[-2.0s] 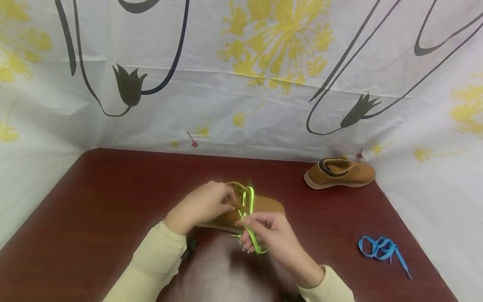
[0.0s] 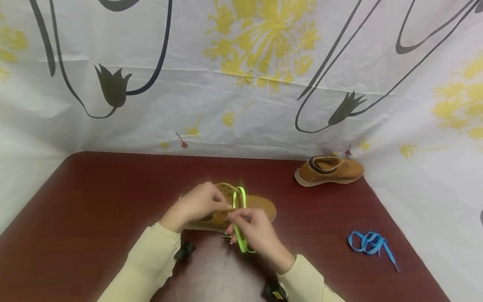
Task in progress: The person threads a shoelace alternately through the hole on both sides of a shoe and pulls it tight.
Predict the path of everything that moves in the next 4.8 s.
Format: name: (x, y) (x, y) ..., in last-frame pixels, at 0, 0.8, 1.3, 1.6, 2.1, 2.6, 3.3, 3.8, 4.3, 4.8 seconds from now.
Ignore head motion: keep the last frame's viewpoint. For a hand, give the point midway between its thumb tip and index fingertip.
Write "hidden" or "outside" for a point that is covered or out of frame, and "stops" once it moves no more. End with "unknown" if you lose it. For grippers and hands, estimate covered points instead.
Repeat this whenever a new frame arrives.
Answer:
left hand: (231, 212) (233, 201) (228, 189) (224, 184) (214, 171) (189, 156) (158, 144) (164, 159) (181, 168) (190, 176)
right hand: (231, 219) (249, 203) (253, 206) (246, 211) (246, 214) (246, 216) (246, 215) (247, 213) (236, 243) (243, 241)

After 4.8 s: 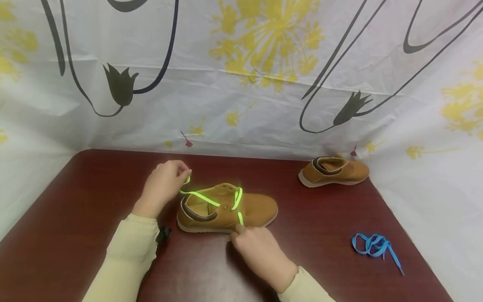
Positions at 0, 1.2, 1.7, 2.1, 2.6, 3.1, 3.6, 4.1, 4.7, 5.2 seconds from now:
neon green shoelace: (237, 203) (237, 203) (237, 203) (237, 204) (237, 210) (242, 211) (242, 203) (241, 198) (236, 199) (235, 200)
left hand: (194, 174) (210, 181) (226, 183) (233, 188) (230, 192) (230, 193) (232, 189) stops
right hand: (245, 240) (239, 252) (231, 267) (227, 261) (237, 234) (241, 211) (241, 178) (238, 162) (236, 176) (234, 181)

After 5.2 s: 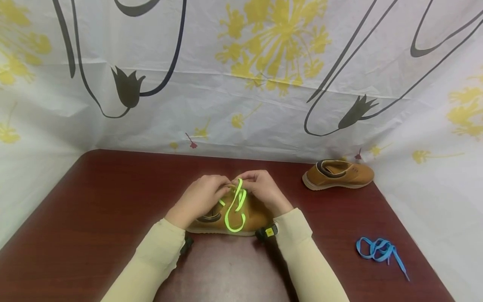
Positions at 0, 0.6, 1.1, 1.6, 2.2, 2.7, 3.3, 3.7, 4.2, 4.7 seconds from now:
left hand: (236, 189) (239, 192) (240, 191) (240, 193) (239, 193) (236, 189) (233, 178) (231, 179) (223, 186) (216, 192)
right hand: (238, 182) (239, 183) (239, 187) (240, 186) (247, 197) (246, 195) stops

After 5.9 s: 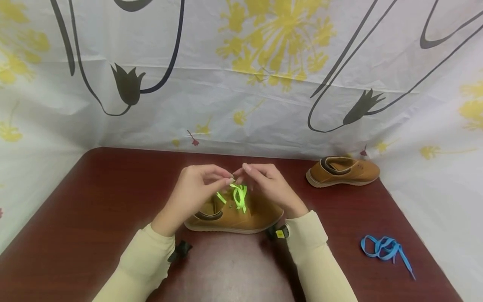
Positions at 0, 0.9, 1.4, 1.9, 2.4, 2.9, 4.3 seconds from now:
neon green shoelace: (239, 195) (241, 196) (241, 199) (242, 204) (241, 205) (241, 208) (240, 199)
left hand: (236, 180) (234, 200) (234, 213) (234, 214) (234, 212) (234, 210) (236, 202)
right hand: (243, 174) (241, 183) (239, 188) (239, 196) (239, 201) (236, 204) (245, 181)

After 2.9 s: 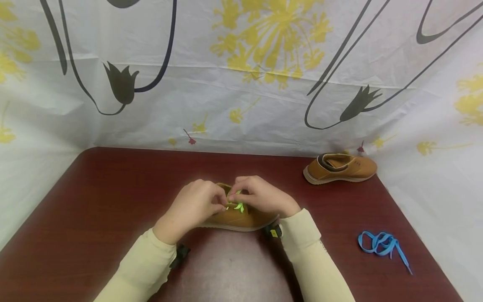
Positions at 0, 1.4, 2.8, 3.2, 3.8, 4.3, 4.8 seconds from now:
neon green shoelace: (239, 206) (237, 198) (232, 197) stops
left hand: (231, 209) (233, 201) (221, 236) (217, 241) (203, 184) (206, 183) (211, 174)
right hand: (233, 203) (242, 180) (246, 187) stops

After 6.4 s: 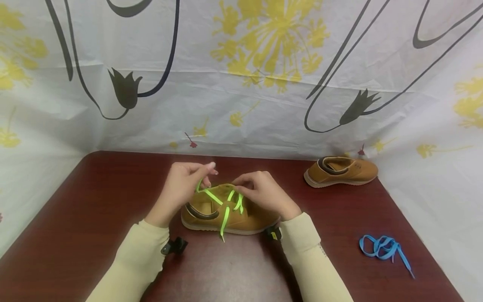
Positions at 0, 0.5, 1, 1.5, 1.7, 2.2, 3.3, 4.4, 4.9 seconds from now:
left hand: (216, 173) (227, 192) (229, 196) (228, 194) (228, 193) (230, 193) (224, 188) stops
right hand: (237, 187) (236, 187) (234, 185) (234, 186) (234, 185) (231, 185) (234, 174) (238, 133) (234, 118)

